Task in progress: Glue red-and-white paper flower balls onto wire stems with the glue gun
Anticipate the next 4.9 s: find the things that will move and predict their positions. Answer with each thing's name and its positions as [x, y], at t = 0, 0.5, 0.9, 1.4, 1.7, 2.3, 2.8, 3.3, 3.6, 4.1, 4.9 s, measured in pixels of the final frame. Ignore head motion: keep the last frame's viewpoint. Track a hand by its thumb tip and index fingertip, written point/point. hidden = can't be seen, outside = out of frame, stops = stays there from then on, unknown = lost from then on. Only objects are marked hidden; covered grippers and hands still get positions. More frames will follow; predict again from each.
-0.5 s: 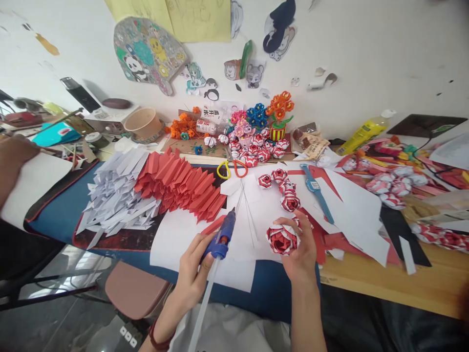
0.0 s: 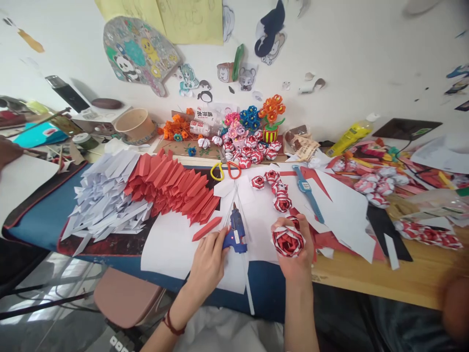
blue hot glue gun: [236, 231] [237, 219] [238, 225] stops
red-and-white paper flower ball: [288, 240] [288, 239] [289, 239] [290, 245] [288, 249] [273, 244] [273, 245] [264, 240] [263, 232] [260, 183] [262, 183]
left hand: [226, 246]/[228, 227] [234, 232]/[228, 216] [234, 238]/[233, 221] [264, 259]/[264, 237] [281, 275]/[268, 235] [277, 268]/[266, 227] [276, 264]/[267, 231] [263, 251]/[260, 227] [265, 243]/[259, 221] [260, 191]/[256, 176] [265, 191]/[259, 174]
right hand: [304, 249]/[295, 215] [311, 244]/[283, 207] [312, 238]/[276, 205] [314, 247]/[282, 214] [308, 258]/[284, 221] [293, 261]/[280, 224] [292, 262]/[278, 228] [275, 251]/[274, 228] [266, 241]/[268, 221] [265, 189]/[265, 174] [267, 188]/[266, 174]

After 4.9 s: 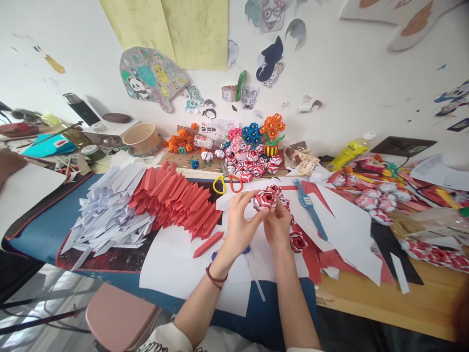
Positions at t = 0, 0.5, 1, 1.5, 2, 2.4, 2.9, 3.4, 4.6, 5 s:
red-and-white paper flower ball: [265, 199] [259, 193] [260, 195] [266, 202] [264, 206] [262, 217] [266, 208] [258, 215] [257, 212] [261, 215]
left hand: [268, 208]/[262, 191] [260, 201]/[256, 186] [261, 205]/[257, 188] [258, 207]/[257, 201] [262, 212]/[246, 197] [259, 228]/[255, 204] [259, 226]/[254, 199] [259, 227]/[249, 206] [242, 224]/[252, 210] [240, 230]/[250, 216]
right hand: [270, 205]/[269, 190] [264, 200]/[263, 185] [265, 202]/[265, 187] [268, 205]/[265, 188] [270, 219]/[259, 192] [269, 233]/[255, 202] [265, 223]/[264, 195] [256, 229]/[255, 201] [250, 222]/[258, 200] [255, 226]/[264, 202]

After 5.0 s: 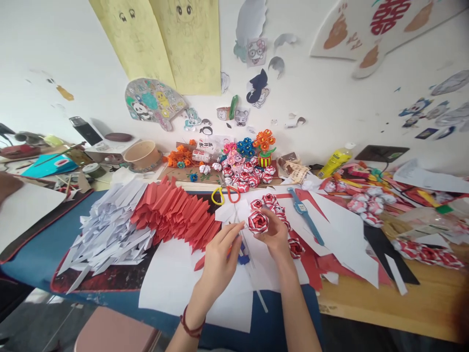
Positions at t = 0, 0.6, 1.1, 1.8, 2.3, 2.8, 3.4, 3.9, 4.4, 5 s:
red-and-white paper flower ball: [257, 223] [309, 231] [305, 182] [286, 179] [279, 178] stops
left hand: [239, 238]/[248, 224] [255, 309]/[272, 316] outside [271, 327]/[287, 335] [260, 304]/[276, 312] [257, 300]/[272, 309] [254, 297]/[273, 303] [255, 300]/[273, 307] [256, 302]/[272, 310] [254, 294]/[268, 302]
right hand: [252, 234]/[260, 211] [295, 238]/[317, 220] [297, 187]/[310, 178] [284, 182]/[287, 176] [279, 178]/[283, 176] [286, 186]/[289, 181] [300, 226]/[296, 220] [306, 237]/[300, 231] [313, 249]/[309, 241] [394, 285]/[424, 280]

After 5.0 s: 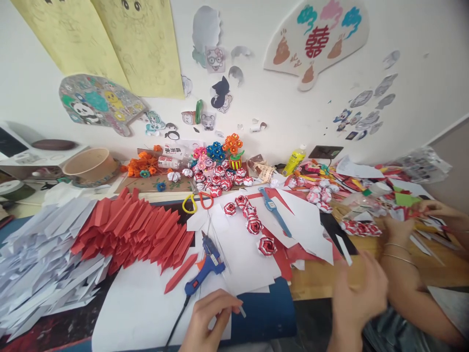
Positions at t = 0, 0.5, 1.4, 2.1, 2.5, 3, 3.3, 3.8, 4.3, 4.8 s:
red-and-white paper flower ball: [248, 181] [248, 181] [248, 181] [248, 181] [248, 181] [248, 181] [248, 181] [246, 181] [247, 200] [229, 256]
left hand: [229, 304]/[244, 307] [242, 311]/[258, 315] [280, 298]/[279, 299] [273, 274]/[272, 287] outside [211, 261]/[217, 255] [190, 291]/[193, 311] [184, 289]/[190, 315] [209, 276]/[217, 286] [222, 282]/[214, 234]
right hand: [342, 261]/[361, 252] [332, 263]/[342, 309] [309, 262]/[320, 313] [343, 276]/[335, 291] unknown

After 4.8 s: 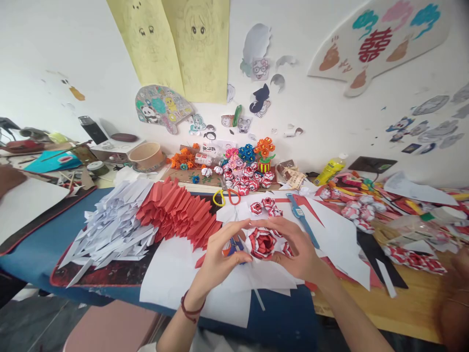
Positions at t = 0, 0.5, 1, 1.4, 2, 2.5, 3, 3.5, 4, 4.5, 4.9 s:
red-and-white paper flower ball: [262, 242] [261, 235] [260, 242] [259, 243] [252, 241] [251, 243] [250, 240] [245, 235] [251, 231] [250, 235] [249, 236]
left hand: [255, 261]/[250, 221] [258, 249]/[250, 216] [257, 259]/[252, 225] [256, 258]/[252, 230] [247, 257]/[242, 221] [245, 261]/[242, 224] [245, 259]/[241, 222] [241, 248]/[238, 218] [236, 235]/[239, 221] [238, 237]/[236, 228] [238, 239]/[239, 229]
right hand: [264, 255]/[265, 222] [258, 253]/[265, 213] [258, 258]/[267, 223] [258, 258]/[274, 223] [252, 258]/[256, 226] [253, 255]/[252, 232] [254, 251]/[252, 230] [246, 251]/[246, 224] [253, 238]/[261, 222] [251, 246]/[260, 226] [248, 247]/[253, 221]

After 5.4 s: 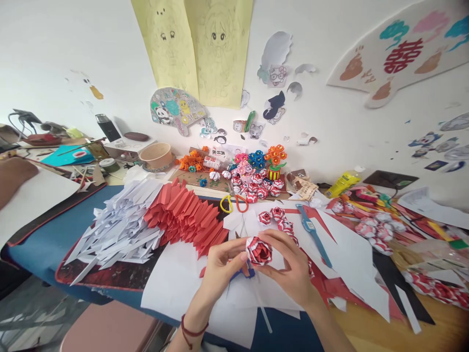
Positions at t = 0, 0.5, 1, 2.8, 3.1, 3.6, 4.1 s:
blue hot glue gun: [245, 270] [245, 270] [245, 270] [220, 249] [221, 256] stops
red-and-white paper flower ball: [259, 250] [247, 228] [219, 172] [253, 258] [245, 254] stops
left hand: [250, 252]/[255, 239] [237, 236]/[237, 224] [208, 245]/[214, 248] [210, 268]/[214, 271] [209, 269]/[209, 286] [207, 268]/[211, 280] [209, 269]/[216, 279]
right hand: [257, 262]/[260, 236] [245, 238]/[246, 216] [212, 174]/[215, 170] [252, 266]/[261, 248] [245, 263]/[249, 244] stops

